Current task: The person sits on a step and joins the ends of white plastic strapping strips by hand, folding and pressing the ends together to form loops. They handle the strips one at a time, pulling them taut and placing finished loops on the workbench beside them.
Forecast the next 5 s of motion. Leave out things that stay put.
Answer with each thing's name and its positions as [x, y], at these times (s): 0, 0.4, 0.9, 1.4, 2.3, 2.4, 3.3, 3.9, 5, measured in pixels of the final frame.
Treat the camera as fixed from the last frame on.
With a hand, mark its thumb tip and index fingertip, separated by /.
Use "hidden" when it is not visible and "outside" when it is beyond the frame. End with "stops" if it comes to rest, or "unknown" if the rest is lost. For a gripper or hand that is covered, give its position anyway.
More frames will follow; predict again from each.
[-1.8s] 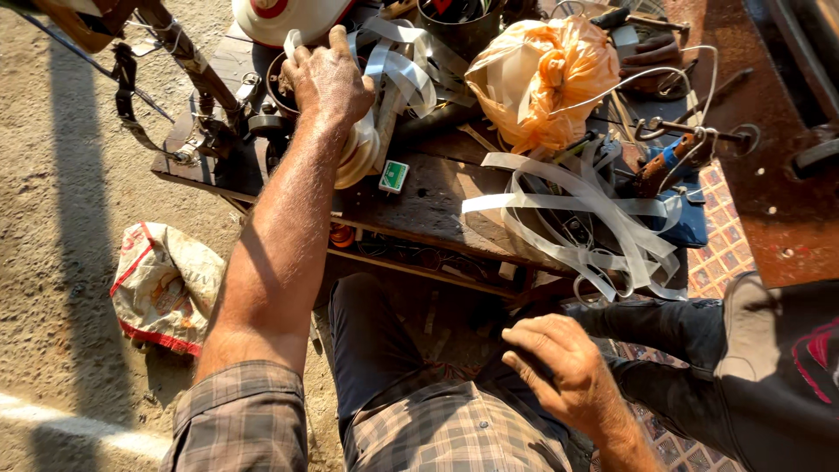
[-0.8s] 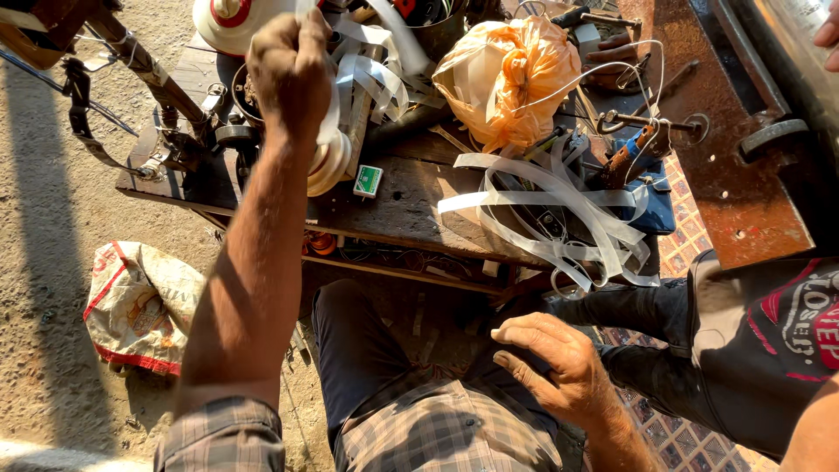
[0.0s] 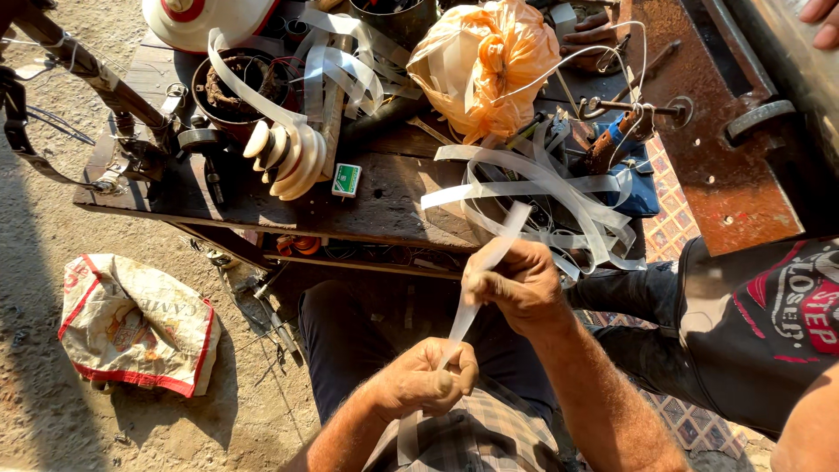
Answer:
translucent white plastic strip: [464, 319] [472, 292] [453, 327] [453, 338] [456, 332] [459, 340] [465, 348] [456, 343] [452, 374]
left hand: [454, 374]/[458, 390] [447, 361]/[454, 386] [432, 302]/[427, 262] [439, 312]/[439, 281] [445, 318]/[448, 305] [449, 316]/[452, 304] [461, 333]/[457, 319] [458, 334]/[450, 329] [447, 338]/[437, 324]
right hand: [481, 281]/[472, 274] [520, 214]/[514, 218] [448, 314]/[446, 314] [451, 327]/[447, 318] [464, 307]/[454, 294] [469, 308]/[459, 293] [471, 326]/[471, 312] [462, 336]/[468, 322] [452, 333]/[445, 316]

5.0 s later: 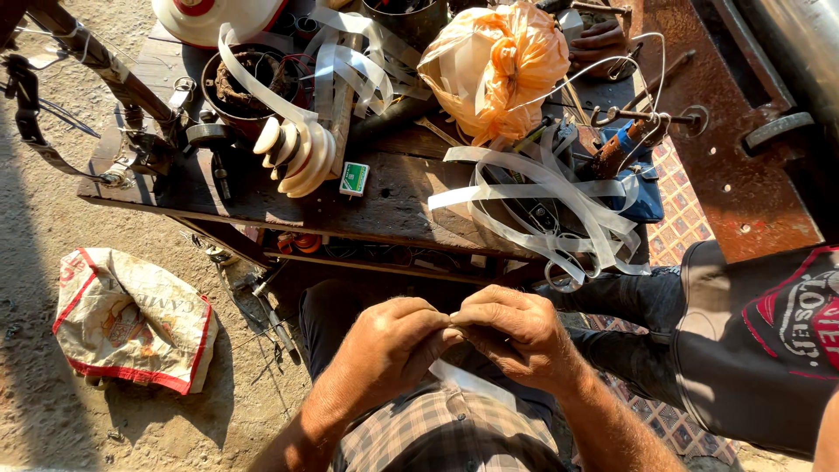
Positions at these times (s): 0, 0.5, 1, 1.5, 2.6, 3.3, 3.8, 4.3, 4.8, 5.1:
translucent white plastic strip: [461, 378] [471, 374] [473, 348] [460, 328] [493, 325] [466, 350] [475, 365] [472, 365] [472, 374] [461, 367]
left hand: [457, 341]/[447, 327] [464, 349]/[459, 338] [468, 333]/[473, 314] [466, 371]/[475, 360] [469, 274]/[465, 230] [443, 323]/[453, 305] [474, 332]/[477, 315] [474, 338]/[473, 314] [475, 344]/[474, 325] [469, 332]/[463, 317]
right hand: [462, 337]/[455, 319] [472, 342]/[472, 327] [505, 290]/[471, 297] [504, 300]/[460, 327] [486, 297]/[458, 329] [469, 312]/[457, 300] [487, 325]/[480, 308] [487, 335]/[490, 314] [482, 340]/[485, 327] [476, 333]/[472, 322]

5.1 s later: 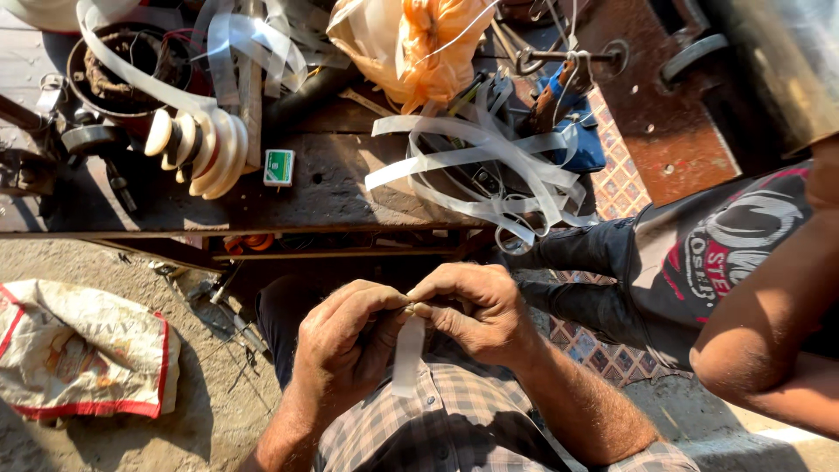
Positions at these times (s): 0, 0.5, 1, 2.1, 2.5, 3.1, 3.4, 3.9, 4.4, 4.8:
translucent white plastic strip: [409, 351] [390, 354] [367, 324] [399, 380] [354, 361] [350, 316] [297, 308] [326, 300] [337, 324] [267, 282]
left hand: [412, 313]/[402, 300] [388, 325]/[385, 311] [374, 319]/[354, 321] [345, 355]/[343, 343] [355, 357]/[346, 355] [320, 327]/[321, 305] [168, 302]/[172, 289] [314, 326]/[308, 308] [213, 335]/[215, 327] [106, 349]/[104, 337]
right hand: [422, 313]/[417, 302] [399, 316]/[397, 308] [379, 316]/[382, 308] [354, 359]/[346, 340] [355, 361]/[364, 343] [367, 334]/[364, 312] [418, 327]/[408, 314] [368, 349]/[355, 322] [402, 323]/[397, 323] [441, 325]/[433, 316]

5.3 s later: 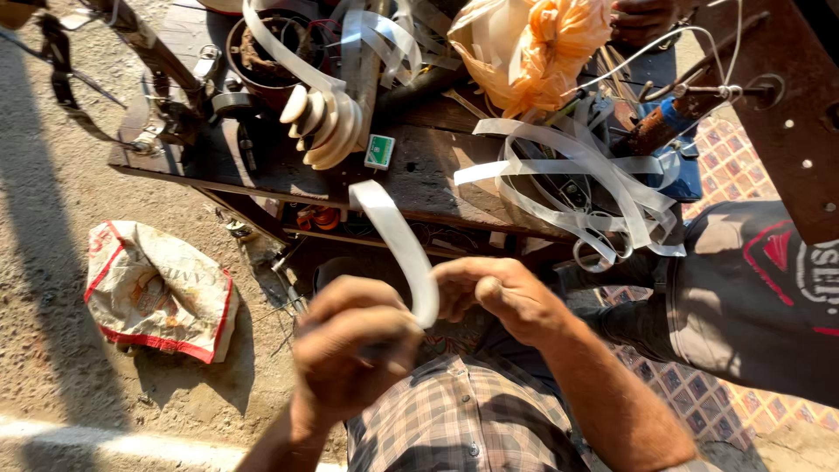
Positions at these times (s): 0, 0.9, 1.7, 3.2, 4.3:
translucent white plastic strip: [406, 249] [495, 279] [565, 233] [578, 231] [568, 171]
left hand: [416, 341]/[403, 325] [433, 379]/[431, 368] [411, 202]/[400, 172] [577, 244]/[547, 168] [433, 39]/[440, 6]
right hand: [481, 286]/[439, 282] [548, 191]/[500, 202] [688, 208]/[691, 198] [653, 290]/[643, 273] [676, 229]/[684, 215]

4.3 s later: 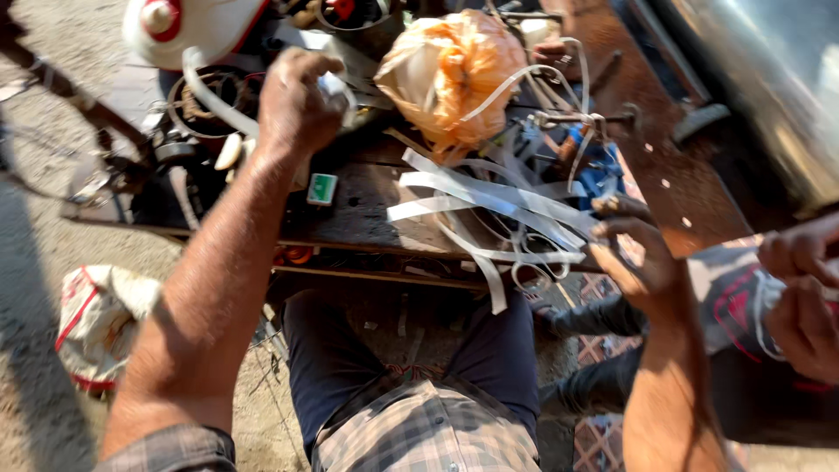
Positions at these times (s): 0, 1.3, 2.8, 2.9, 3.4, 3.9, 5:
translucent white plastic strip: [334, 89] [294, 32] [460, 273] [446, 275] [564, 284] [452, 373] [454, 362]
left hand: [348, 87]/[350, 59] outside [373, 261]/[409, 244] [348, 255]/[395, 254] [376, 338]/[390, 345] [431, 329]/[432, 305] [436, 342]/[439, 330]
right hand: [596, 247]/[599, 234] [501, 363]/[508, 352] [522, 276]/[513, 278] [540, 278]/[533, 279] [630, 299]/[619, 293] [436, 346]/[444, 331] [460, 335]/[451, 321]

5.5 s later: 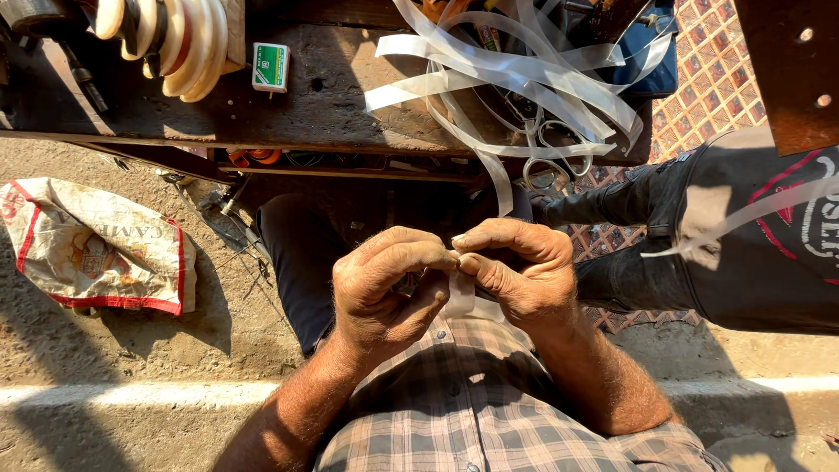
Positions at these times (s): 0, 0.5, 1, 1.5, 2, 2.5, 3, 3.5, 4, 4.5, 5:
translucent white plastic strip: [461, 296] [463, 298] [467, 295] [446, 290] [455, 255] [368, 253] [388, 304] [426, 323] [296, 278] [320, 266] [389, 272]
left hand: [447, 271]/[448, 256] [452, 281]/[453, 257] [453, 281]/[454, 269] [451, 262]/[439, 246] [450, 265]/[435, 270] [357, 242]/[359, 244] [386, 265]/[401, 278] [410, 288]/[401, 270] [413, 294]/[400, 301] [316, 247]/[304, 228] [386, 234]/[392, 222]
right hand: [469, 265]/[465, 244] [475, 279]/[476, 255] [474, 283]/[472, 263] [464, 252]/[463, 246] [463, 257]/[464, 249] [443, 226]/[443, 217] [412, 272]/[393, 253] [432, 265]/[416, 258] [423, 295]/[417, 283] [422, 248]/[422, 245] [423, 232]/[413, 201]

